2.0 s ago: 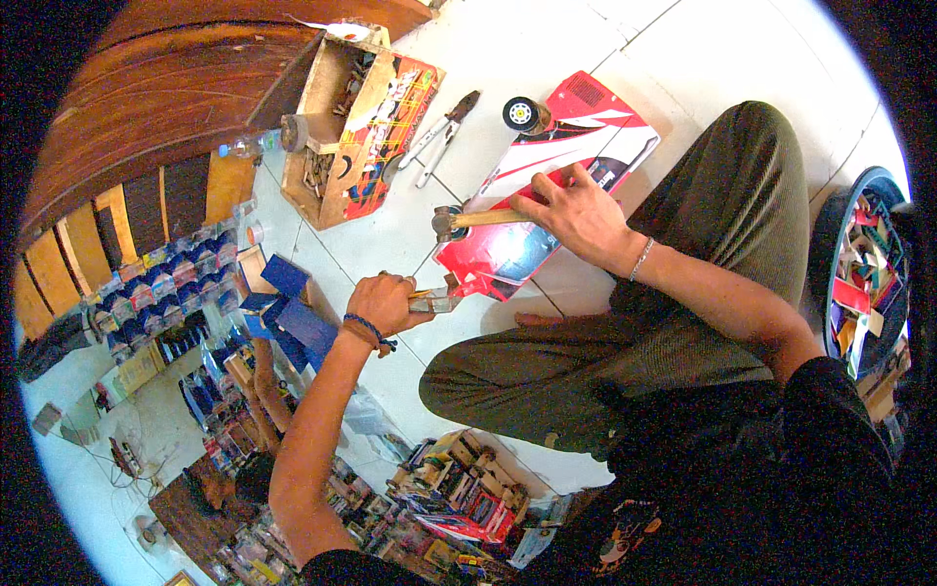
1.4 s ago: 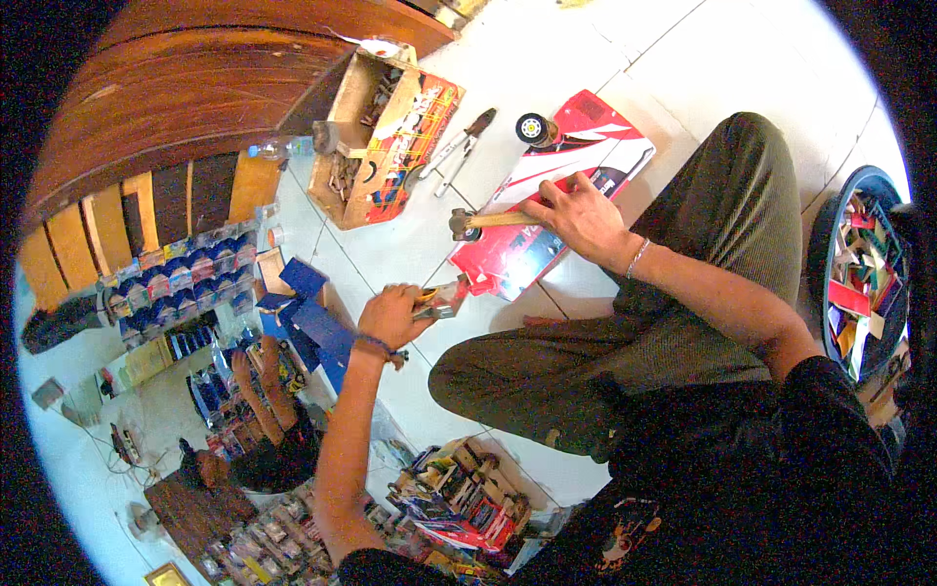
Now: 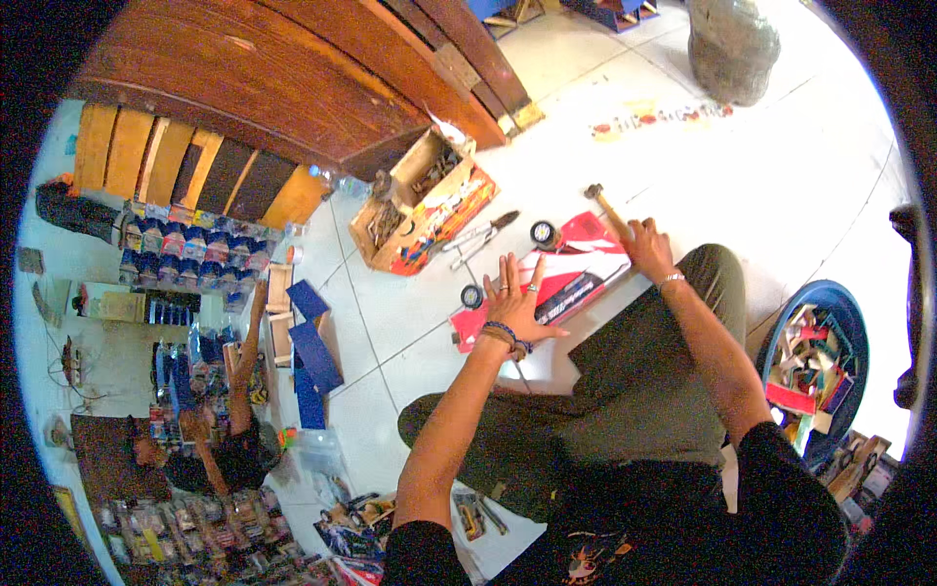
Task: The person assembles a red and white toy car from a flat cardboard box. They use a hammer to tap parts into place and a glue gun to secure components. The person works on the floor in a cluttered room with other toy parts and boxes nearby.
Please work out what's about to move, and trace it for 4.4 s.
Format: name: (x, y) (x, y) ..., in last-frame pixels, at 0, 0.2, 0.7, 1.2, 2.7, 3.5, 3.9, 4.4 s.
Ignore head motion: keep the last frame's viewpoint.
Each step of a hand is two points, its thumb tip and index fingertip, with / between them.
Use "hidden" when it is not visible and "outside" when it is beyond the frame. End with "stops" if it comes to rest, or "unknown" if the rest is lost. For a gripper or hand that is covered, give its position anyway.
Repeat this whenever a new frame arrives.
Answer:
red and white toy bus: (549, 286) (542, 280) (536, 278) (529, 236) (540, 230) stops
left hand: (564, 340)/(538, 257) (548, 323)/(531, 246) (504, 260)/(530, 264) (515, 289)/(508, 271) (561, 323)/(549, 312) stops
right hand: (625, 239)/(631, 227) (625, 230)/(634, 216) (604, 278)/(604, 269) (602, 325)/(598, 296) (605, 308)/(610, 300) (612, 302)/(617, 300) stops

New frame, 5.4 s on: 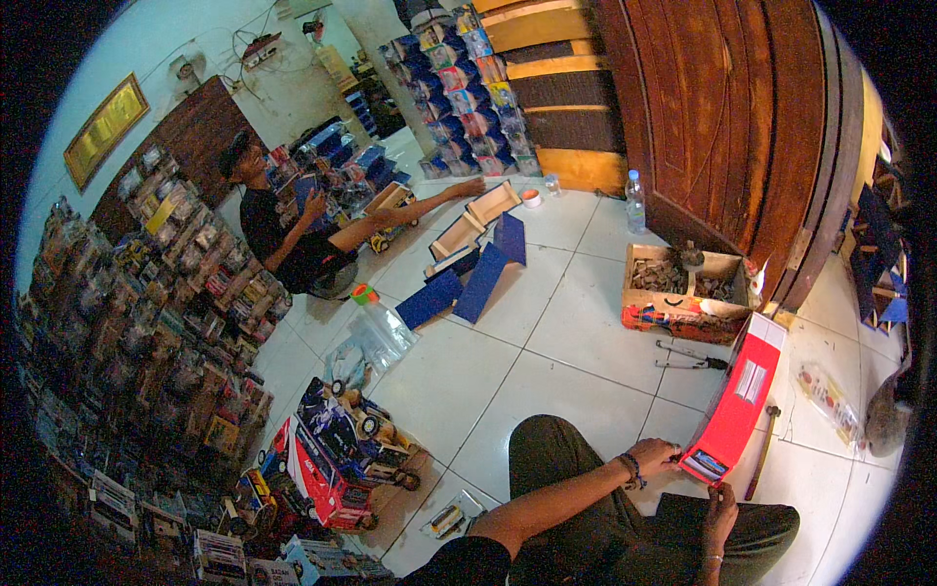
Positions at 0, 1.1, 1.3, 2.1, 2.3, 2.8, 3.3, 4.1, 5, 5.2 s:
small white glue bottle: (757, 280) (757, 280) (757, 280) (757, 280) (757, 280) (757, 280) (757, 280) hidden (754, 515) (752, 513)
left hand: (678, 468)/(675, 456) (675, 472)/(672, 456) (675, 474)/(673, 456) (675, 472)/(672, 459) (675, 471)/(672, 459) (676, 471)/(672, 458) (679, 475)/(677, 459) (673, 494)/(669, 473) (672, 476)/(669, 463) (661, 470)/(660, 460)
right hand: (714, 490)/(717, 491) (712, 489)/(716, 491) (713, 490)/(717, 491) (713, 490)/(716, 489) (714, 490)/(717, 490) (713, 492)/(716, 492) (714, 495)/(722, 492) (759, 298)/(770, 288) (741, 521)/(756, 511) (740, 517)/(752, 511)

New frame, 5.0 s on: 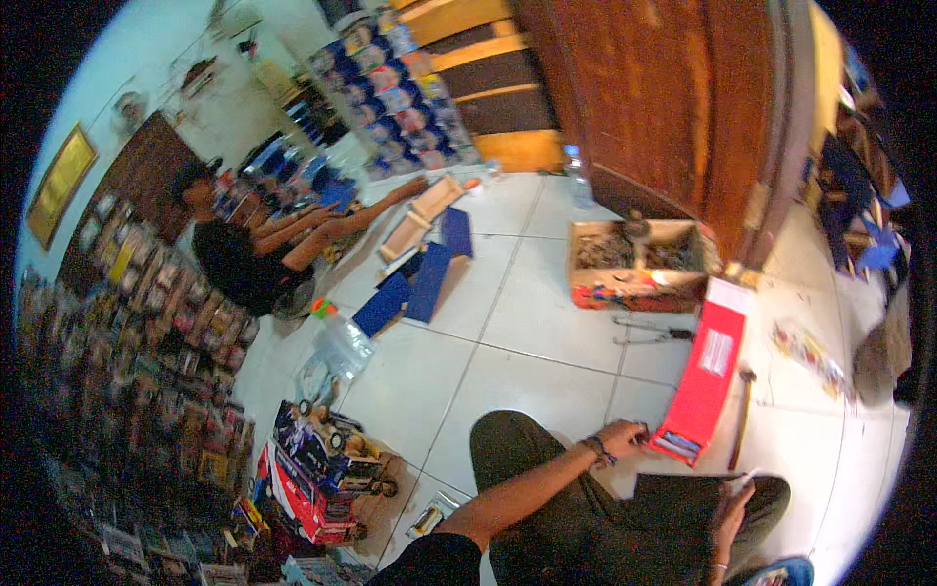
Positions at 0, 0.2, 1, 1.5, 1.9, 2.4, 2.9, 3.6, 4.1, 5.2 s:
small white glue bottle: (739, 485) (734, 487) (724, 499) (719, 496) (718, 495) (714, 494) (712, 494) (709, 495) stops
left hand: (648, 453)/(644, 439) (636, 447)/(634, 437) (594, 448)/(581, 440) (595, 458)/(571, 451) (596, 456)/(571, 448) (599, 454)/(572, 449) (597, 452)/(567, 449) (604, 452)/(571, 451) stops
right hand: (729, 490)/(744, 478) (725, 489)/(737, 482) (707, 501)/(715, 498) (703, 499)/(710, 501) (701, 498)/(710, 497) (699, 499)/(706, 502) (697, 499)/(703, 500) stops

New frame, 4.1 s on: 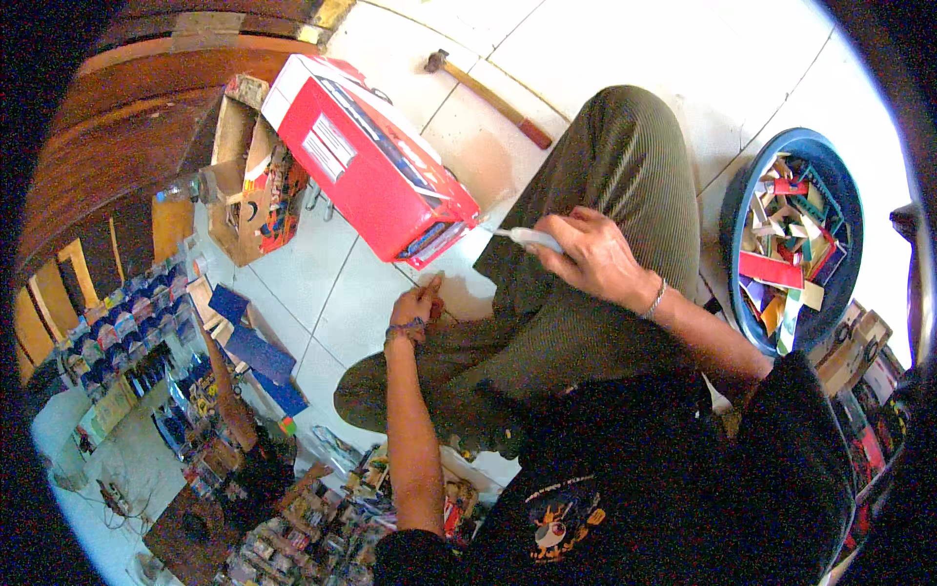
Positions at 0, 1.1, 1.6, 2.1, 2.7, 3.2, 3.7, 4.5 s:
left hand: (442, 277)/(435, 300) (441, 275)/(434, 306) (440, 274)/(433, 300) (439, 274)/(435, 305) (443, 278)/(437, 304) (493, 235)/(479, 226) (493, 218)/(482, 212) (509, 217)/(494, 212)

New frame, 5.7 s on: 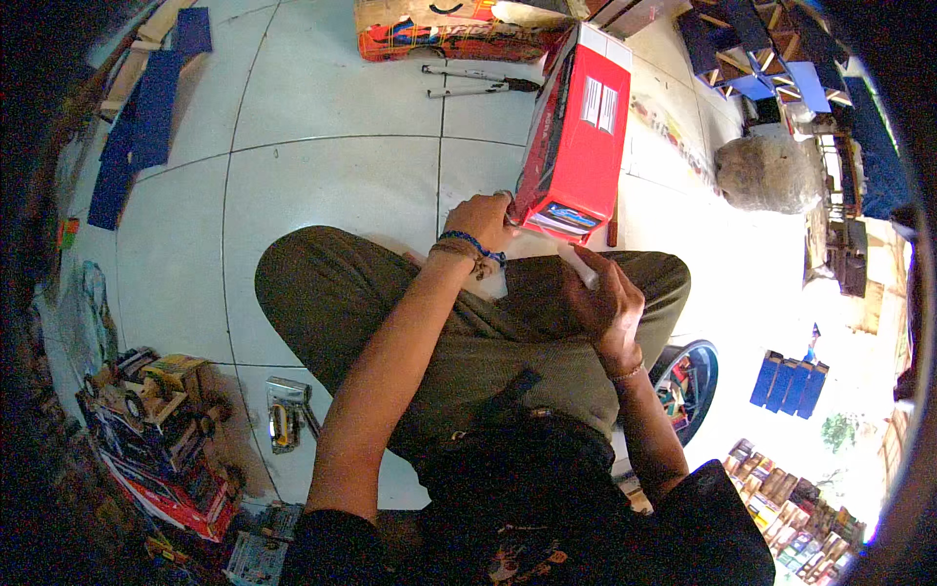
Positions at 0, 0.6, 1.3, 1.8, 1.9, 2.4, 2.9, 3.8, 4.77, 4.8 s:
small white glue bottle: (580, 267) (579, 258) (562, 250) (563, 259) (563, 260) (556, 252) (553, 257) (552, 258) (607, 17) (596, 9)
left hand: (516, 234)/(502, 211) (517, 249)/(497, 222) (521, 249)/(502, 223) (519, 252)/(501, 225) (519, 253)/(501, 227) (518, 252)/(502, 226) (516, 251)/(499, 226) (515, 253)/(500, 229) (483, 284)/(451, 194) (482, 285)/(449, 194)
right hand: (571, 278)/(584, 246) (569, 258)/(576, 238) (553, 249)/(559, 235) (548, 264)/(559, 241) (547, 264)/(559, 241) (545, 253)/(551, 233) (541, 259)/(549, 245) (539, 260)/(547, 244) (605, 32)/(614, 30) (592, 14)/(604, 13)

